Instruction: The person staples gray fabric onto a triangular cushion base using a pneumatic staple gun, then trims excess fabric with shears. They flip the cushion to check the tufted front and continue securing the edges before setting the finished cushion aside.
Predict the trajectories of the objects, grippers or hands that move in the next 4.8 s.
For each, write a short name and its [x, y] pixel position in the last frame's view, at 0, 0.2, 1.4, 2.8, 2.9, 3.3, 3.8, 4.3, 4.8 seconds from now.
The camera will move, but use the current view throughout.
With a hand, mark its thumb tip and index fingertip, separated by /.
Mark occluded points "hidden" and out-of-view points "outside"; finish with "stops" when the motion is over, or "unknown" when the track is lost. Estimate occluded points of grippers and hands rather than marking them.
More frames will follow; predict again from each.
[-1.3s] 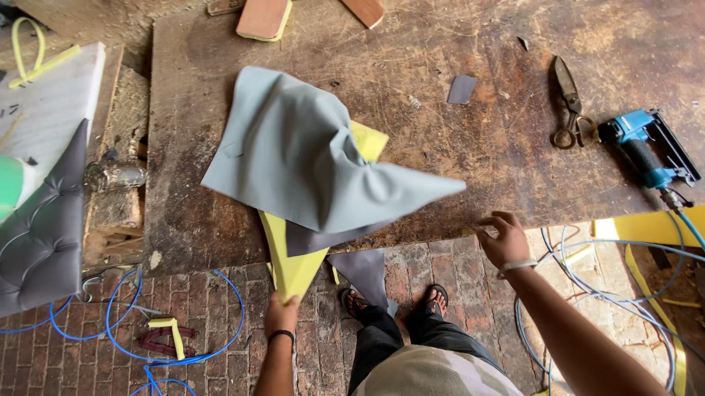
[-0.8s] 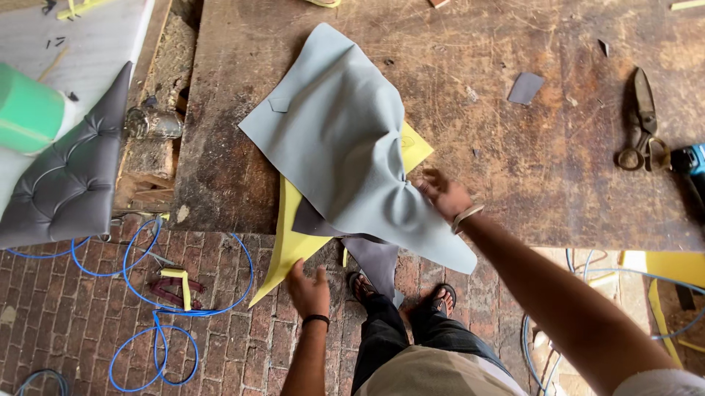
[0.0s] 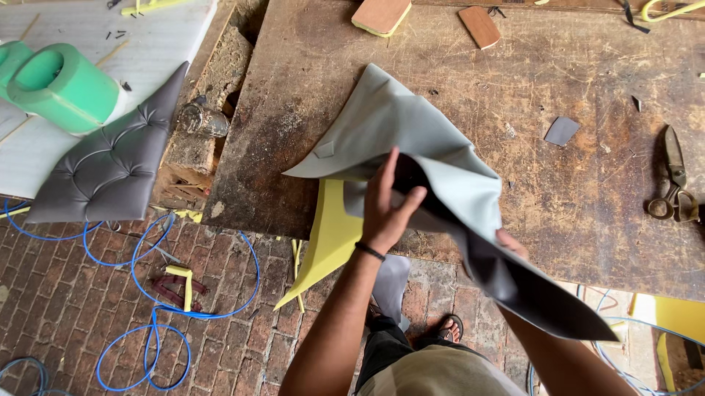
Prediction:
gray tufted faux-leather fabric: [424, 176] [423, 182] [332, 136] [354, 137] [353, 137] [341, 85] [351, 106] [366, 161] [365, 155]
steel ruler: hidden hidden [414, 183] [434, 159] [451, 156] [552, 126] [533, 95] stops
left hand: [418, 191]/[396, 155] [423, 201]/[420, 165] [240, 58]/[231, 37] [357, 196]/[362, 180] [348, 193]/[351, 179] [302, 122]/[306, 108] [334, 143]/[341, 135] [370, 244]/[366, 232] [318, 176]/[300, 179]
right hand: [503, 237]/[468, 228] [528, 245]/[501, 221] [463, 23]/[471, 8] [433, 185]/[434, 180] [467, 180]/[463, 173] [536, 145]/[558, 137] [444, 119]/[439, 119] [459, 181]/[446, 174] [422, 104]/[434, 92]

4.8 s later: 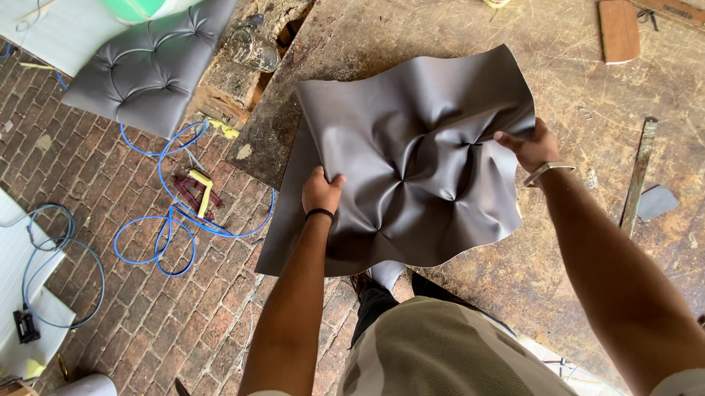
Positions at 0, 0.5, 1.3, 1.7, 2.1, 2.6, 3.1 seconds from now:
gray tufted faux-leather fabric: [402, 171] [394, 170] [436, 202] [467, 221] [457, 221] [493, 228] [501, 215]
yellow triangular foam cushion base: [431, 231] [431, 231] [431, 231] [431, 231] [431, 231] [431, 231] [444, 282]
left hand: [343, 173]/[322, 168] [322, 178]/[308, 176] [313, 235]/[305, 234] [303, 211]/[299, 212] [359, 231]/[355, 216] [443, 250]/[449, 244] [530, 324]/[514, 300]
right hand: [496, 136]/[519, 122] [490, 136]/[509, 127] [520, 235]/[559, 210] [558, 286]/[607, 283] [528, 295]/[601, 298] [531, 313]/[528, 288] [527, 285]/[517, 264]

